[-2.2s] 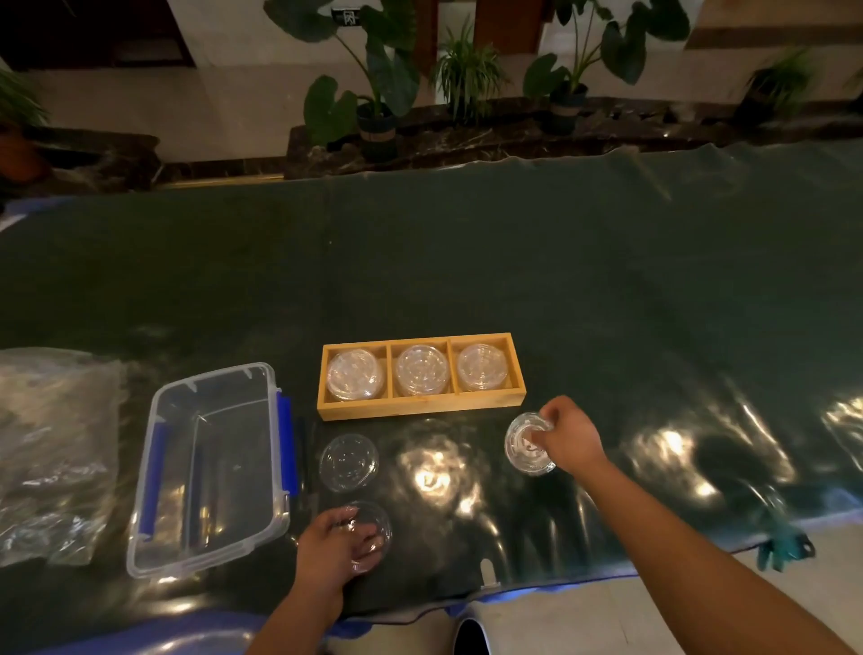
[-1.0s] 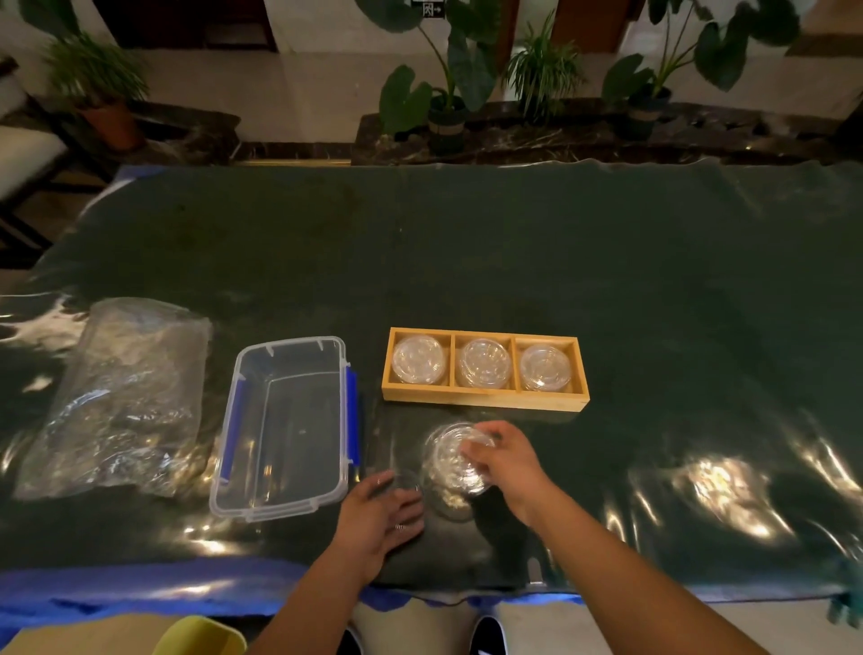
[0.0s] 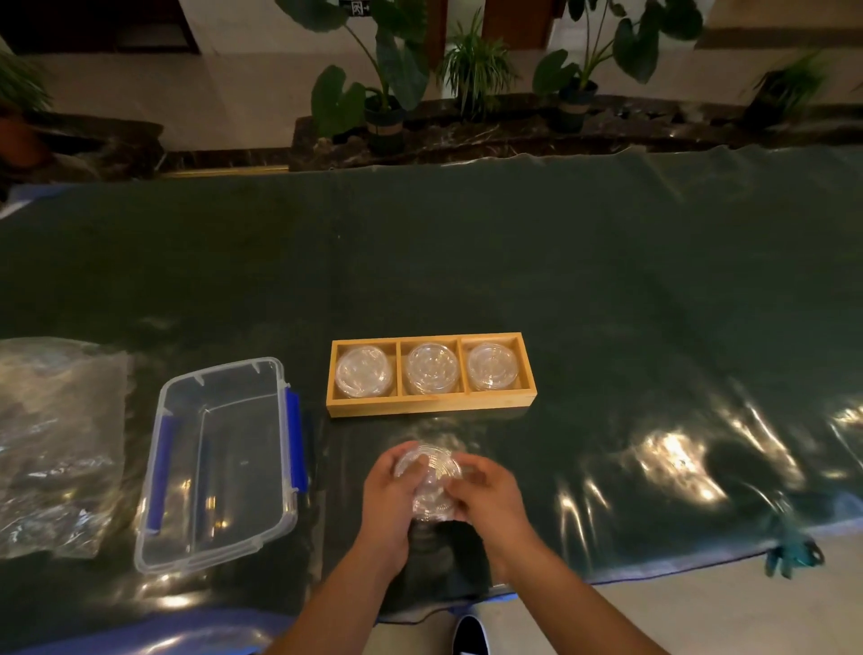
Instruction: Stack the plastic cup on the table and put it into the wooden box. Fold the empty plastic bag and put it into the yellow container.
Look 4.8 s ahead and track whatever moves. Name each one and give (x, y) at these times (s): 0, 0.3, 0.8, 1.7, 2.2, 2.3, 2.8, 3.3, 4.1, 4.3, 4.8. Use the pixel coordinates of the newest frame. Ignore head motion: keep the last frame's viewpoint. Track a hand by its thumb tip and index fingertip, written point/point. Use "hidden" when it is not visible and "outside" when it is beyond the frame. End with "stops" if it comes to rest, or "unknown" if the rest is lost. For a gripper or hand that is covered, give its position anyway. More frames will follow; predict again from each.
clear plastic cup: (430, 482) (478, 452) (495, 346) (492, 362) stops
left hand: (423, 466)/(420, 448) (420, 451)/(412, 434) (414, 492)/(391, 428) (418, 492)/(385, 430) (418, 495)/(389, 432) (418, 495)/(388, 433) (418, 493)/(387, 429) (393, 421)/(384, 390) (166, 407)/(134, 349) (61, 452)/(20, 387) outside
right hand: (448, 488)/(444, 464) (498, 455)/(495, 433) (514, 341)/(513, 327) (507, 349)/(510, 332) (472, 379)/(493, 336) (472, 380)/(493, 337) (472, 374)/(499, 333) (482, 359)/(496, 324) (301, 328)/(308, 280) (205, 352)/(211, 305) (74, 428)/(91, 394)

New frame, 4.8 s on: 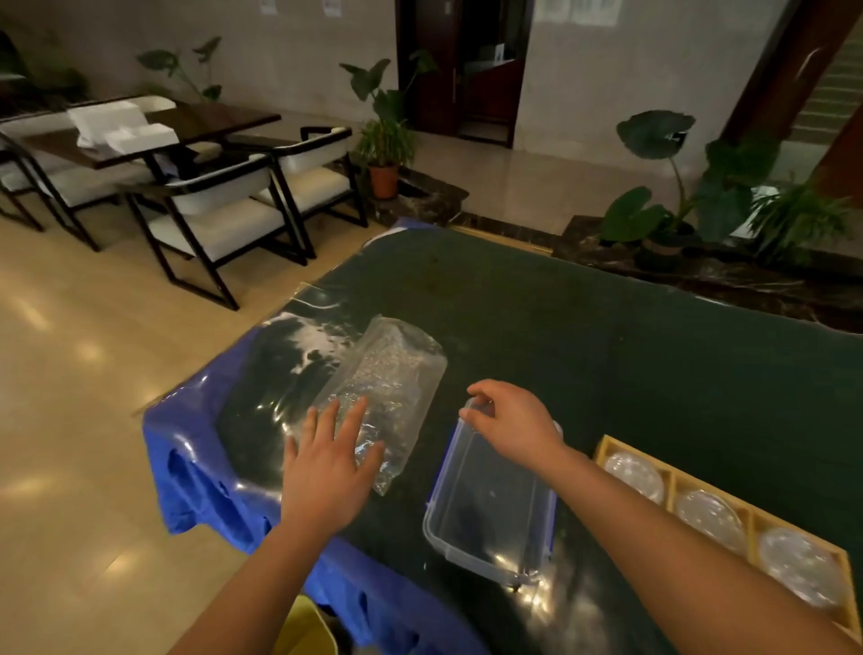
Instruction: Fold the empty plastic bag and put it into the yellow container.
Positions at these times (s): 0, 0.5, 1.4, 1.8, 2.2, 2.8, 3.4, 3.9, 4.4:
clear plastic bag: (380, 392) (381, 407) (470, 403) (523, 441) (553, 416) (581, 385) (589, 466) (587, 474) (607, 443)
left hand: (379, 439)/(361, 395) (369, 441)/(310, 444) (405, 428)/(387, 393) (460, 454)/(437, 414) (504, 418)/(502, 398) (534, 398)/(517, 387) (533, 465)/(547, 416) (547, 409)/(546, 408) (547, 418)/(561, 411)
right hand: (461, 410)/(468, 390) (419, 388)/(434, 387) (510, 352)/(511, 344) (631, 354)/(616, 344) (636, 431)/(640, 420) (697, 508)/(701, 494) (737, 462)/(699, 474) (711, 465)/(705, 460) (746, 468)/(738, 451)

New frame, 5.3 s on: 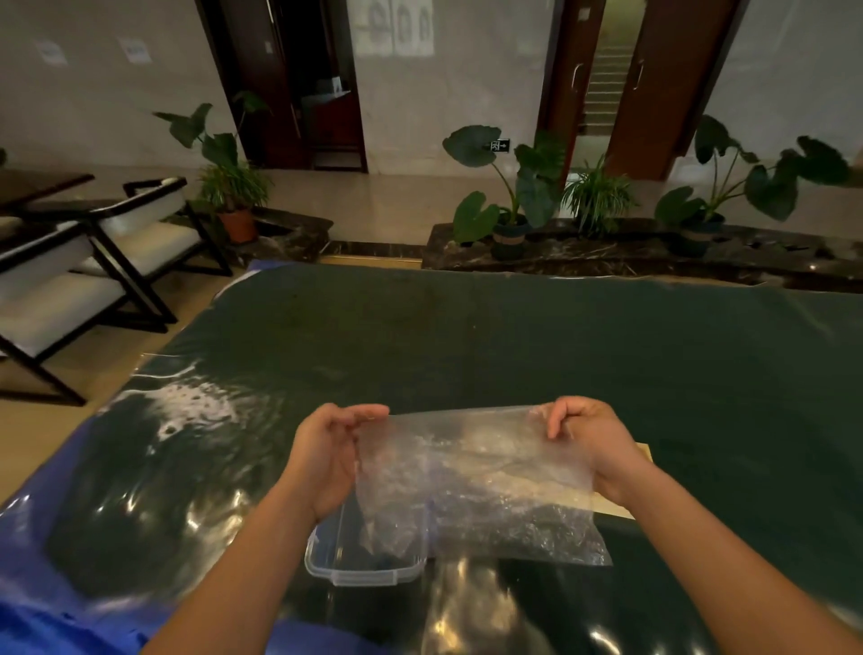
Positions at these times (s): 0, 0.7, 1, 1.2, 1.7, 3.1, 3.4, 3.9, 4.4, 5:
clear plastic bag: (476, 483) (471, 421) (480, 413) (479, 416) (458, 497) (491, 483) (494, 478) (490, 452) (468, 425) (490, 427)
left hand: (366, 417)/(390, 412) (393, 427)/(342, 374) (406, 450)/(401, 429) (417, 459)/(393, 422) (446, 432)/(449, 428) (426, 447)/(437, 433) (454, 453)/(447, 411) (452, 458)/(412, 374) (449, 458)/(434, 423) (460, 455)/(461, 441)
right hand: (560, 444)/(550, 438) (533, 452)/(534, 428) (541, 440)/(542, 423) (542, 440)/(545, 424) (519, 425)/(517, 406) (540, 442)/(530, 436) (554, 444)/(530, 441) (525, 427)/(526, 424) (508, 449)/(510, 435) (528, 414)/(515, 406)

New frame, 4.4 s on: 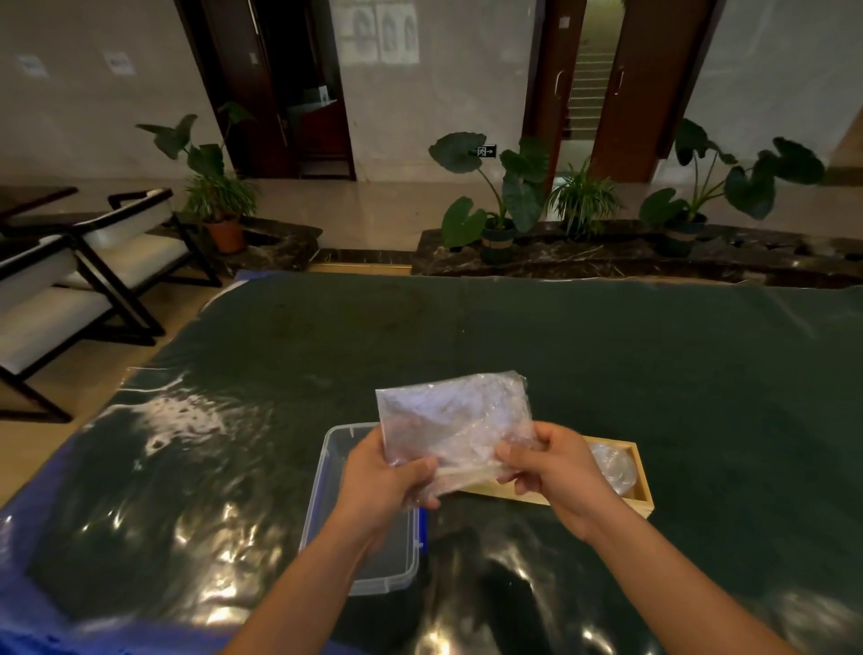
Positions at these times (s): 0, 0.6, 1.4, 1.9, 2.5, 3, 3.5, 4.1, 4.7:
clear plastic bag: (454, 429) (475, 430) (488, 470) (474, 473) (483, 464) (484, 479) (475, 462) (360, 469) (164, 537)
left hand: (436, 463)/(421, 429) (446, 459)/(447, 446) (426, 460)/(455, 442) (443, 484)/(435, 403) (446, 486)/(449, 461) (431, 424)/(444, 431) (446, 479)/(442, 466) (296, 517)/(307, 500) (94, 603)/(102, 595)
right hand: (494, 452)/(496, 438) (511, 416)/(500, 409) (519, 467)/(506, 444) (527, 448)/(507, 420) (511, 453)/(507, 451) (495, 456)/(504, 457) (521, 473)/(518, 471) (399, 485)/(397, 468) (202, 529)/(198, 522)

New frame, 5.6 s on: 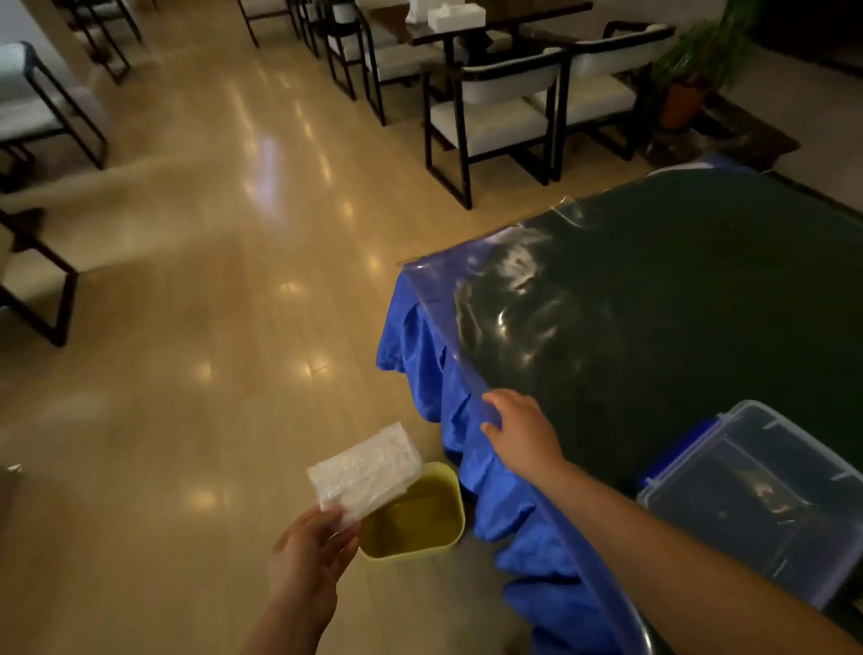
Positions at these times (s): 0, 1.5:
clear plastic bag: (367, 473) (413, 499)
left hand: (341, 513)/(341, 504) (391, 496)/(364, 501)

